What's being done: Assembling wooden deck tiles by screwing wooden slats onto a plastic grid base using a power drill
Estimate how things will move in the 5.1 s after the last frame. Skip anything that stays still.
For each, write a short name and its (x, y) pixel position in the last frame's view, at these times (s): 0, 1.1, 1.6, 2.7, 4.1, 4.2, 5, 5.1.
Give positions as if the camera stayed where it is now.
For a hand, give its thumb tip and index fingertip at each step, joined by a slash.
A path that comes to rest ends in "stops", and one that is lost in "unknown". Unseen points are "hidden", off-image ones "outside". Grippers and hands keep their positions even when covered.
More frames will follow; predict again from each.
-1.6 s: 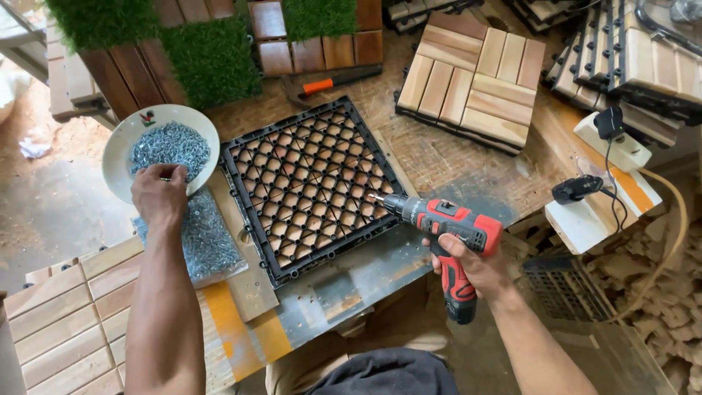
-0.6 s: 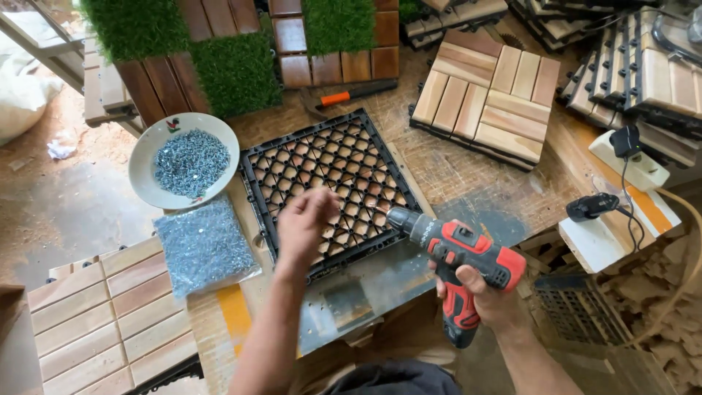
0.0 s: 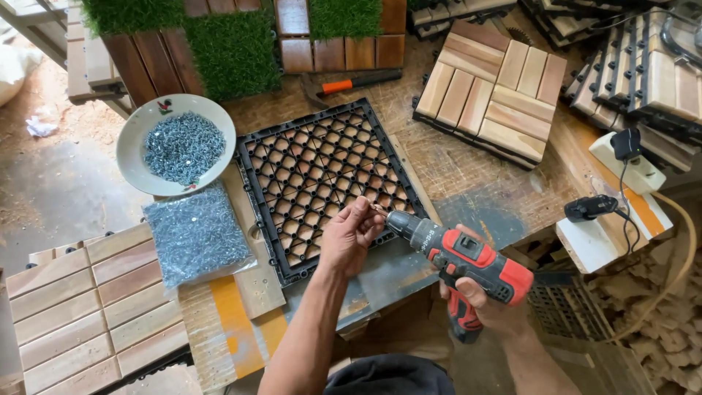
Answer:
red and black cordless drill: (469, 260) (463, 170) (460, 169) (501, 222) (500, 250) (503, 244) (461, 136) (451, 134)
small metal screw: hidden hidden hidden hidden (401, 197) (402, 196) (384, 154) (380, 155)
left hand: (364, 201)/(370, 205) (400, 226)/(365, 180) (225, 147)/(212, 141) (195, 165)/(192, 168) (398, 193)/(405, 193) (395, 193)/(404, 192) (399, 201)/(360, 158) (399, 202)/(360, 158)
right hand: (461, 280)/(459, 228) (431, 188)/(442, 182) (433, 191)/(447, 185) (485, 237)/(478, 222) (480, 272)/(493, 218) (477, 265)/(490, 212) (435, 153)/(445, 151) (423, 150)/(437, 149)

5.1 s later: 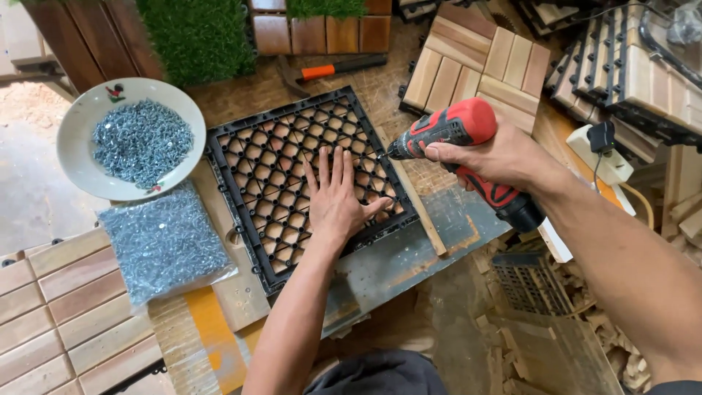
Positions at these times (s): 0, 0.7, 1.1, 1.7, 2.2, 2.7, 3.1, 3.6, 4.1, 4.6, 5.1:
red and black cordless drill: (456, 136) (426, 115) (414, 120) (431, 133) (412, 118) (397, 184) (459, 205) (477, 209) (473, 214) (449, 107) (413, 91)
small handful of screws: hidden hidden hidden hidden hidden (207, 152) (322, 178) (360, 187) (363, 195) hidden hidden
left hand: (390, 200)/(348, 152) (389, 201)/(345, 151) (367, 185)/(349, 155) (178, 143)/(169, 137) (139, 150)/(142, 137) (204, 136)/(207, 136) (332, 156)/(334, 149) (364, 158)/(372, 163) (372, 168)/(377, 176) (300, 162)/(306, 149) (296, 143)/(299, 144)
right hand: (427, 153)/(440, 151) (398, 145)/(410, 148) (397, 157)/(395, 135) (409, 160)/(416, 154) (387, 145)/(393, 137) (371, 202)/(380, 216) (436, 220)/(430, 209) (444, 224)/(446, 233) (443, 242)/(449, 189) (423, 133)/(439, 131) (386, 129)/(400, 122)

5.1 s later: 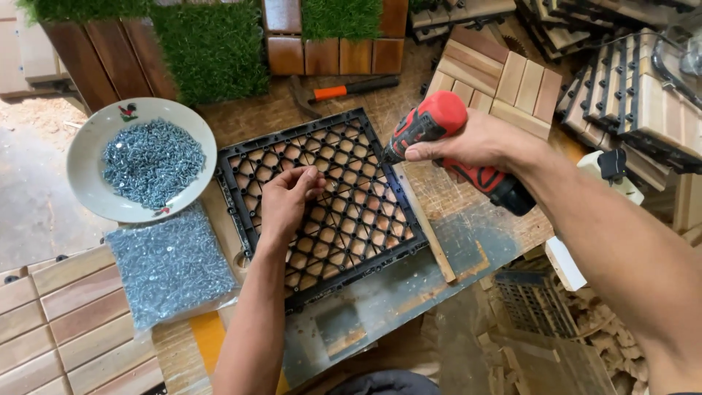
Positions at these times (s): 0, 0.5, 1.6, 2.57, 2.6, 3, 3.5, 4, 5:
red and black cordless drill: (437, 126) (422, 123) (478, 228) (455, 122) (452, 118) (433, 103) (411, 99) (420, 129) (447, 237)
small handful of screws: hidden hidden (361, 193) hidden hidden hidden hidden hidden (340, 212)
left hand: (313, 169)/(315, 169) (313, 172)/(313, 165) (359, 161)/(367, 171) (320, 185)/(319, 162) (319, 184)/(318, 162) (311, 152)/(324, 143) (330, 152)/(330, 146) (327, 147)/(323, 146) (342, 184)/(345, 194)
right hand: (408, 163)/(421, 155) (396, 159)/(412, 149) (450, 236)/(450, 256) (429, 128)/(440, 137) (426, 128)/(437, 133) (401, 118)/(420, 122) (384, 130)/(404, 130) (395, 162)/(402, 137) (426, 258)/(422, 251)

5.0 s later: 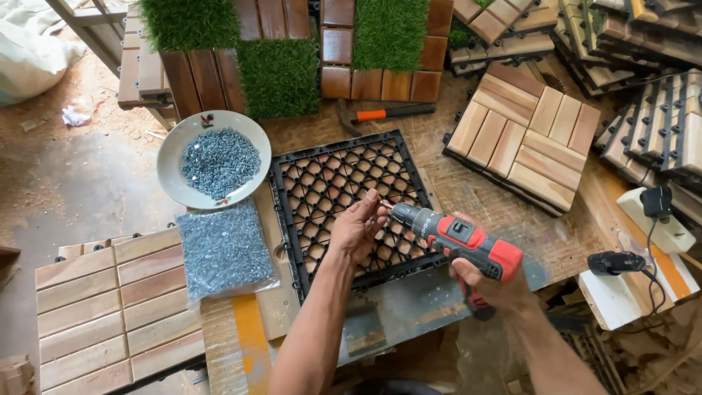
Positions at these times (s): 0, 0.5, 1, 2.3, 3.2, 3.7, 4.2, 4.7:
red and black cordless drill: (466, 241) (453, 184) (388, 129) (401, 155) (450, 247) (464, 250) (445, 188) (426, 169)
small handful of screws: (371, 218) (334, 218) hidden hidden hidden hidden hidden hidden
left hand: (374, 192)/(377, 203) (334, 206)/(334, 191) (320, 205)/(322, 196) (331, 203)/(327, 205) (352, 200)/(357, 209) (369, 209)/(370, 217) (367, 195)/(362, 193) (367, 189)/(361, 194)
right hand: (445, 259)/(442, 252) (429, 194)/(434, 201) (362, 139)/(379, 143) (371, 175)/(380, 152) (430, 265)/(429, 252) (452, 274)/(449, 227) (424, 198)/(435, 207) (403, 186)/(418, 178)

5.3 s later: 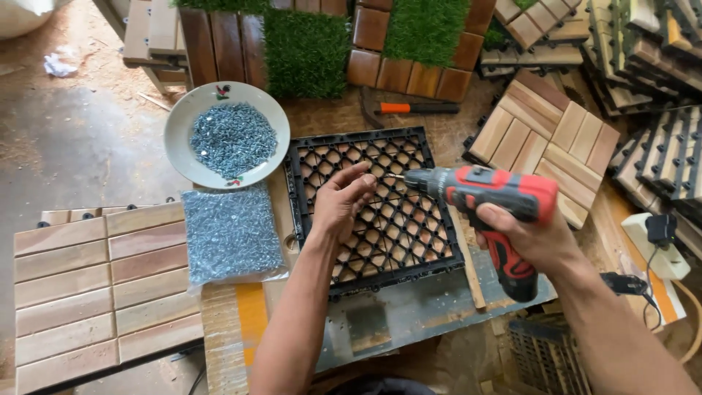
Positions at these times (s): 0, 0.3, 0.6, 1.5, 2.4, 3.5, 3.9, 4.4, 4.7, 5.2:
red and black cordless drill: (494, 197) (505, 216) (508, 222) (470, 178) (442, 147) (501, 205) (514, 225) (498, 248) (500, 224) (468, 211)
left hand: (374, 180)/(366, 167) (377, 182)/(382, 175) (386, 188)/(392, 184) (380, 199)/(367, 186) (379, 199)/(368, 189) (401, 200)/(391, 184) (400, 198)/(403, 194) (400, 212)/(396, 212) (400, 225)/(370, 170) (254, 151)/(247, 137)
right hand: (474, 206)/(475, 225) (487, 227)/(481, 244) (483, 232)/(474, 227) (446, 192)/(456, 188) (409, 170)/(428, 175) (474, 210)/(479, 218) (484, 231)/(489, 239) (475, 271)/(478, 260) (470, 247)/(478, 239) (431, 236)/(449, 233)

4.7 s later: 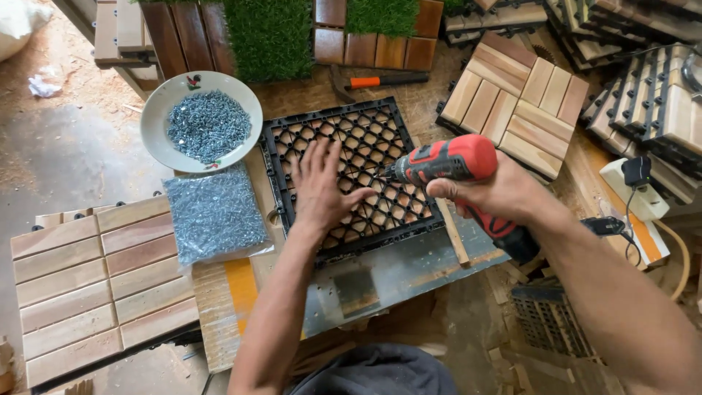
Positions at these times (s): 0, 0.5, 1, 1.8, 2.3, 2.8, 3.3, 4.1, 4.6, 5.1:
red and black cordless drill: (455, 167) (422, 158) (406, 140) (431, 169) (472, 219) (460, 215) (484, 175) (440, 128) (434, 140) (465, 153)
small metal screw: hidden hidden hidden hidden (365, 174) (361, 174) (399, 165) hidden hidden hidden
left hand: (375, 191)/(340, 141) (231, 139)/(222, 125) (231, 133)/(204, 123) (216, 135)/(216, 133) (354, 166)/(359, 170) (353, 167)/(358, 175) (365, 160)/(370, 172) (352, 173)/(335, 157) (225, 141)/(195, 135) (202, 133)/(201, 136)
right hand: (428, 192)/(438, 186) (390, 184)/(410, 182) (376, 177)/(411, 178) (402, 192)/(413, 174) (466, 233)/(458, 186) (452, 235)/(450, 184) (469, 184)/(465, 163) (421, 149)/(435, 152) (421, 164)/(419, 147) (442, 172)/(447, 164)

